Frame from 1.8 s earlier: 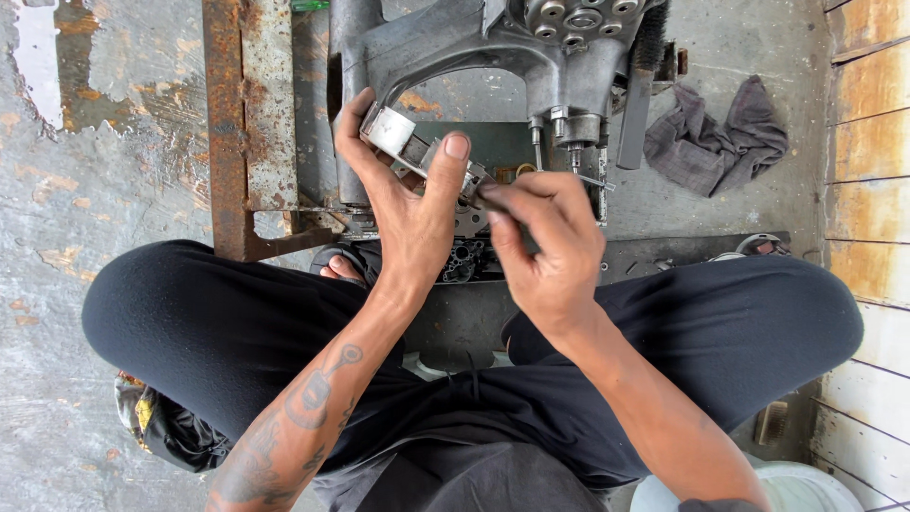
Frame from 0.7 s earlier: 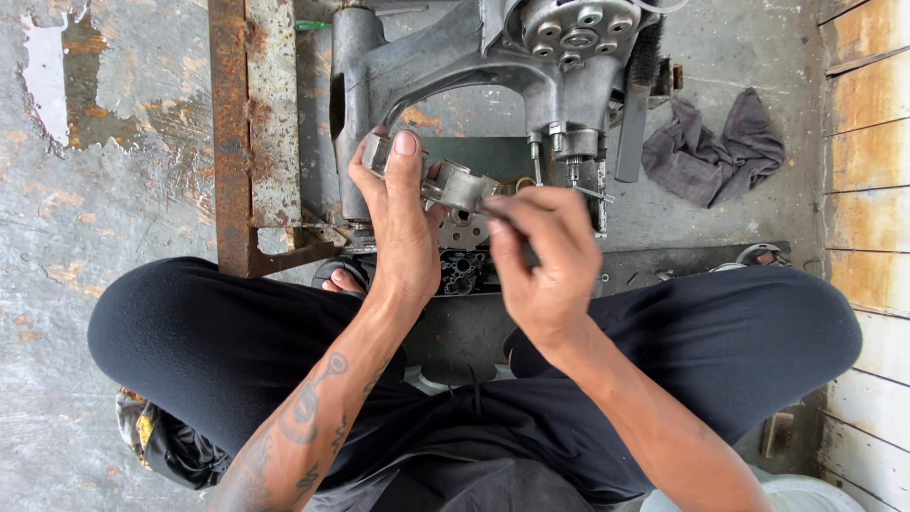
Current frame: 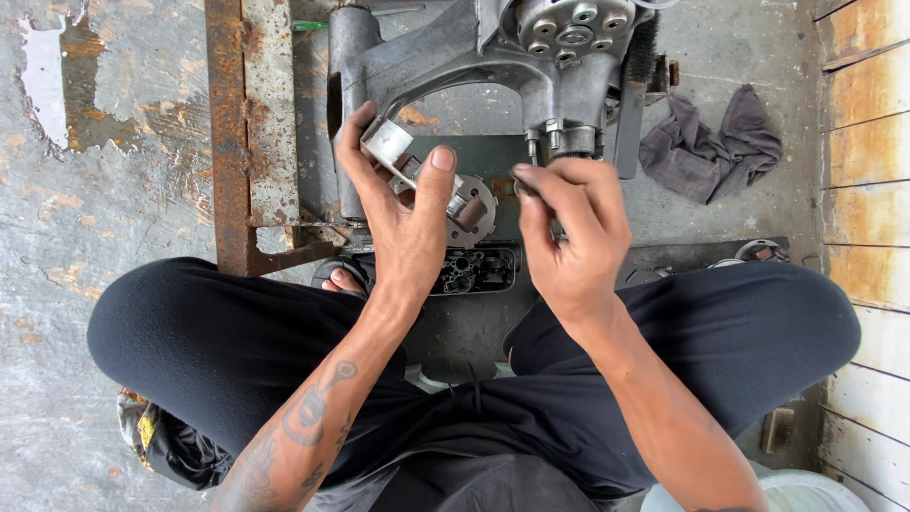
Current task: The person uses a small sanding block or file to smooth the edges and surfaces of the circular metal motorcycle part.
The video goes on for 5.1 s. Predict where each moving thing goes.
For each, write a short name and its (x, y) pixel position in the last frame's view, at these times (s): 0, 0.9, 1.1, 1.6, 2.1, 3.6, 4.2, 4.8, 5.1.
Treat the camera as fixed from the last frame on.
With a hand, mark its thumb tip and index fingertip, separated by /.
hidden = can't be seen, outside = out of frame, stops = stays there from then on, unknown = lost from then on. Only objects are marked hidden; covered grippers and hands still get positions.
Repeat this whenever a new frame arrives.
round perforated metal clutch basket: (417, 174) (435, 175) (427, 183) (424, 184) (420, 182) (438, 171) (474, 198) (466, 188) (478, 197)
small dark folded sandpaper piece: (523, 185) (493, 260) (508, 227) (496, 210) (519, 178) (485, 279) (473, 268) (461, 258) (475, 262)
left hand: (445, 156)/(365, 111) (341, 128)/(424, 99) (367, 141)/(396, 101) (399, 144)/(380, 134) (402, 140)/(370, 128) (366, 144)/(431, 67) (445, 225)/(497, 110) (403, 166)/(484, 93) (434, 188)/(508, 113)
right hand: (531, 192)/(518, 175) (491, 262)/(478, 264) (499, 226)/(492, 222) (507, 221)/(494, 201) (528, 182)/(511, 174) (489, 272)/(476, 272) (488, 227)/(476, 233) (472, 252)/(458, 247) (482, 263)/(472, 264)

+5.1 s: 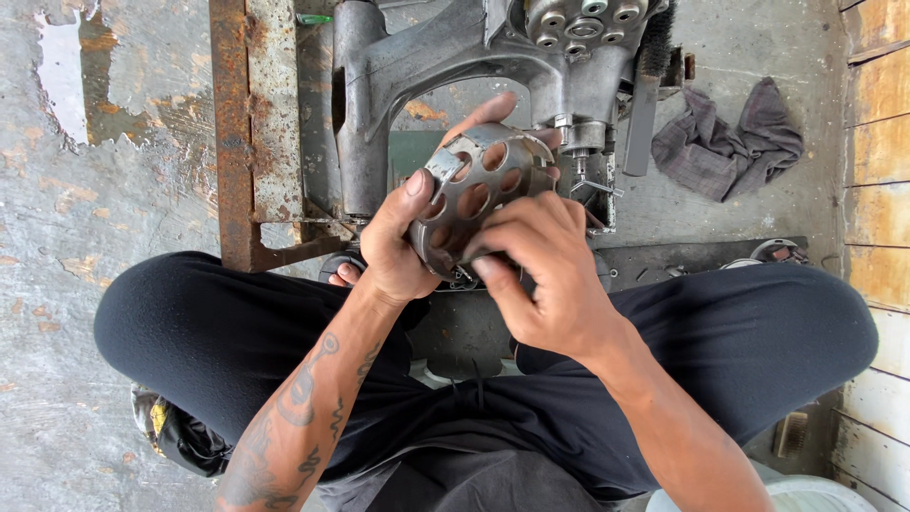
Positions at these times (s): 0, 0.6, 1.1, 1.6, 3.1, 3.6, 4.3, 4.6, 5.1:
round perforated metal clutch basket: (478, 195) (447, 173) (443, 179) (458, 180) (437, 174) (415, 167) (424, 160) (409, 157) (414, 166)
small dark folded sandpaper piece: (475, 260) (542, 191) (555, 174) (557, 174) (532, 186) (500, 203) (519, 199) (544, 180) (573, 176)
left hand: (430, 185)/(511, 108) (380, 141)/(456, 77) (365, 137)/(458, 85) (407, 151)/(468, 95) (388, 159)/(436, 84) (359, 161)/(399, 77) (360, 138)/(410, 69) (291, 117)/(428, 49) (368, 180)/(436, 77)
right hand: (482, 262)/(472, 262) (545, 206)/(546, 200) (554, 188)/(558, 184) (555, 193)/(561, 185) (530, 202)/(527, 202) (505, 226)/(492, 220) (514, 215)/(508, 208) (542, 199)/(543, 195) (569, 192)/(574, 180)

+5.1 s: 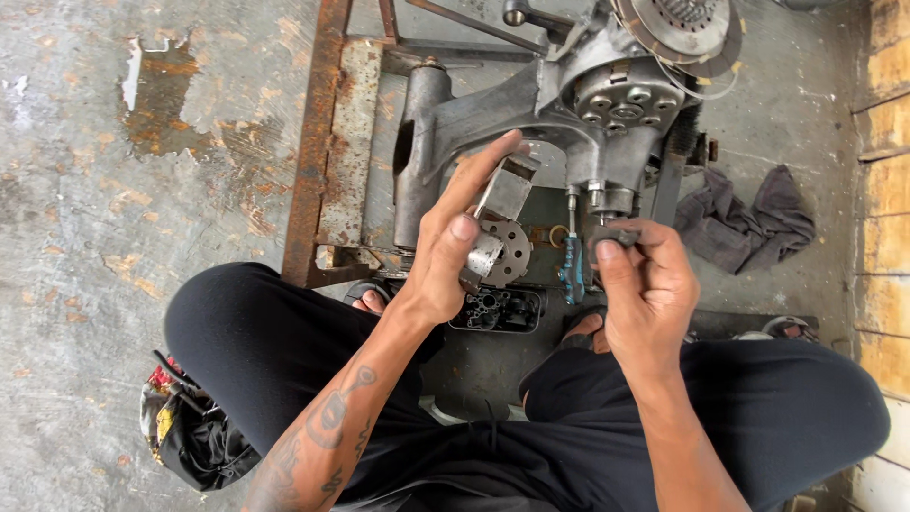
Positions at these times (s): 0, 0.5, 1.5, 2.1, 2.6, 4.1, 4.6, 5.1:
round perforated metal clutch basket: (493, 216) (520, 225) (492, 216) (509, 230) (520, 240) (510, 226) (473, 198) (471, 208)
small dark folded sandpaper piece: (613, 236) (590, 258) (511, 284) (517, 270) hidden (525, 274) (561, 269) (542, 268)
left hand: (464, 225)/(514, 146) (481, 226)/(534, 156) (436, 180)/(497, 142) (467, 242)/(531, 151) (490, 270)/(552, 175) (469, 237)/(529, 149) (399, 180)/(470, 129) (399, 201)/(462, 133)
right hand: (608, 250)/(613, 240) (589, 270)/(591, 261) (515, 294)/(512, 283) (538, 291)/(530, 273) (533, 271)/(513, 280) (531, 280)/(529, 269) (556, 281)/(562, 276) (541, 287)/(541, 285)

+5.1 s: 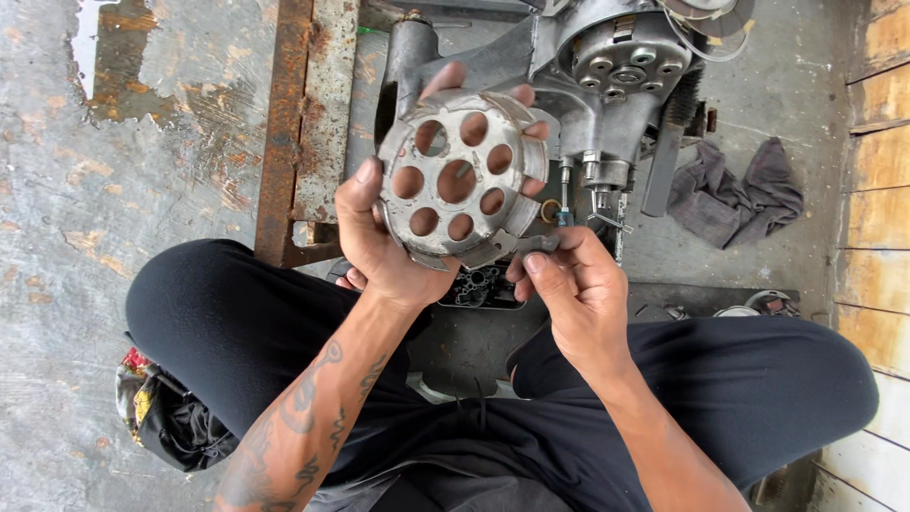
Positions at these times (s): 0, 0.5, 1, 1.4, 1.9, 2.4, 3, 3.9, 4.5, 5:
round perforated metal clutch basket: (459, 179) (453, 176) (440, 172) (444, 167) (446, 177) (465, 185) (464, 184) (477, 193) stops
small dark folded sandpaper piece: (535, 245) (495, 278) (519, 252) (531, 257) (519, 252) (509, 262) (509, 252) stops
left hand: (378, 171)/(448, 92) (359, 143)/(451, 48) (343, 162)/(433, 65) (350, 155)/(427, 72) (348, 166)/(442, 69) (374, 174)/(462, 89) (365, 164)/(466, 85) (390, 178)/(476, 94) (384, 146)/(468, 114) (381, 171)/(475, 96)
right hand: (534, 265)/(534, 262) (514, 283)/(513, 268) (532, 268)/(528, 264) (534, 278)/(537, 261) (526, 272)/(534, 261) (520, 277)/(518, 241) (513, 272)/(514, 264) (517, 265)/(531, 276) (497, 264)/(507, 269) (509, 268)/(502, 249)

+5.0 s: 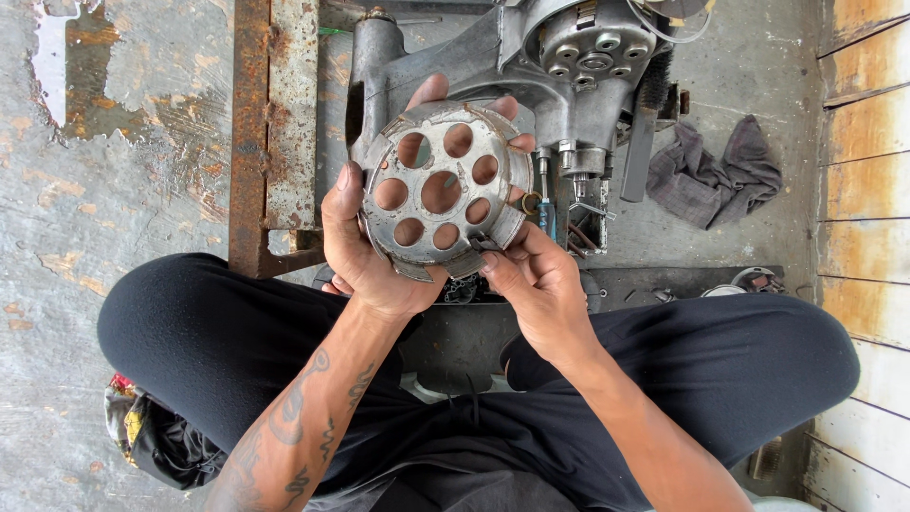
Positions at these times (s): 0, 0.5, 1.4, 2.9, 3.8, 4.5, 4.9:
round perforated metal clutch basket: (442, 189) (440, 190) (436, 186) (206, 257) (434, 222) (424, 218) (452, 211)
small dark folded sandpaper piece: (482, 246) (481, 252) (489, 258) hidden (485, 297) (476, 280) (488, 262)
left hand: (346, 175)/(440, 94) (337, 166)/(441, 90) (335, 173)/(427, 83) (61, 294)/(143, 155) (330, 202)/(442, 122) (316, 200)/(419, 115) (354, 191)/(417, 161)
right hand: (488, 265)/(481, 246) (487, 273)/(489, 280) (488, 272)/(480, 254) (413, 236)/(425, 230) (491, 310)/(496, 309) (491, 293)/(495, 297) (494, 276)/(501, 275)

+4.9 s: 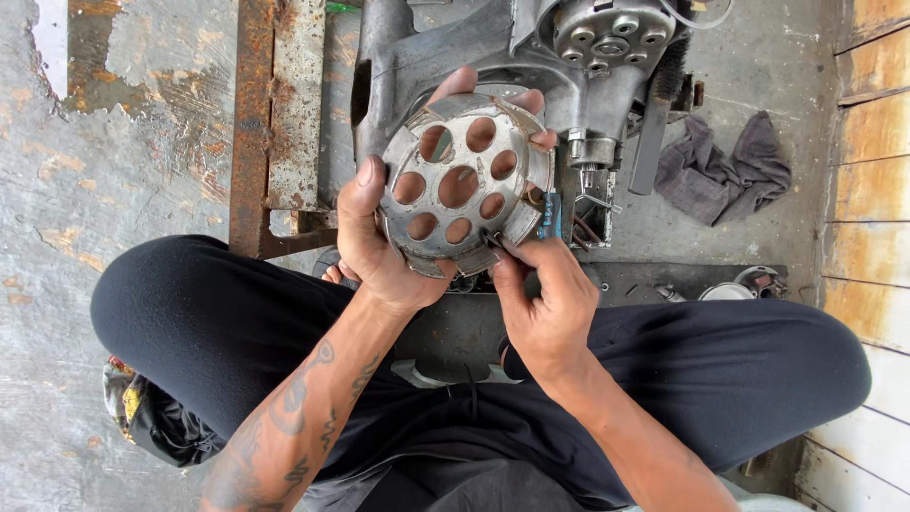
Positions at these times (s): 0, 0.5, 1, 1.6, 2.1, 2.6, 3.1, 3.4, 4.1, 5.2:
round perforated metal clutch basket: (461, 185) (447, 169) (448, 166) (509, 198) (508, 194) (502, 187) (498, 183) (509, 188) stops
small dark folded sandpaper piece: (495, 242) (500, 235) (515, 223) (534, 207) (516, 196) (505, 197) hidden hidden hidden (507, 189)
left hand: (360, 160)/(425, 132) (352, 155)/(443, 70) (348, 145)/(448, 64) (468, 186)/(532, 114) (469, 187)/(527, 117) (454, 172)/(516, 103) (476, 197)/(500, 97) (485, 207)/(515, 106) (488, 210)/(514, 110) (476, 193)/(517, 111)
right hand: (500, 256)/(508, 255) (509, 255)/(516, 256) (516, 242)/(517, 249) (539, 223)/(546, 213) (518, 216)/(526, 211) (515, 212)/(516, 217) (497, 215)/(505, 192) (503, 214)/(506, 192) (499, 215)/(501, 194) (510, 208)/(513, 185)

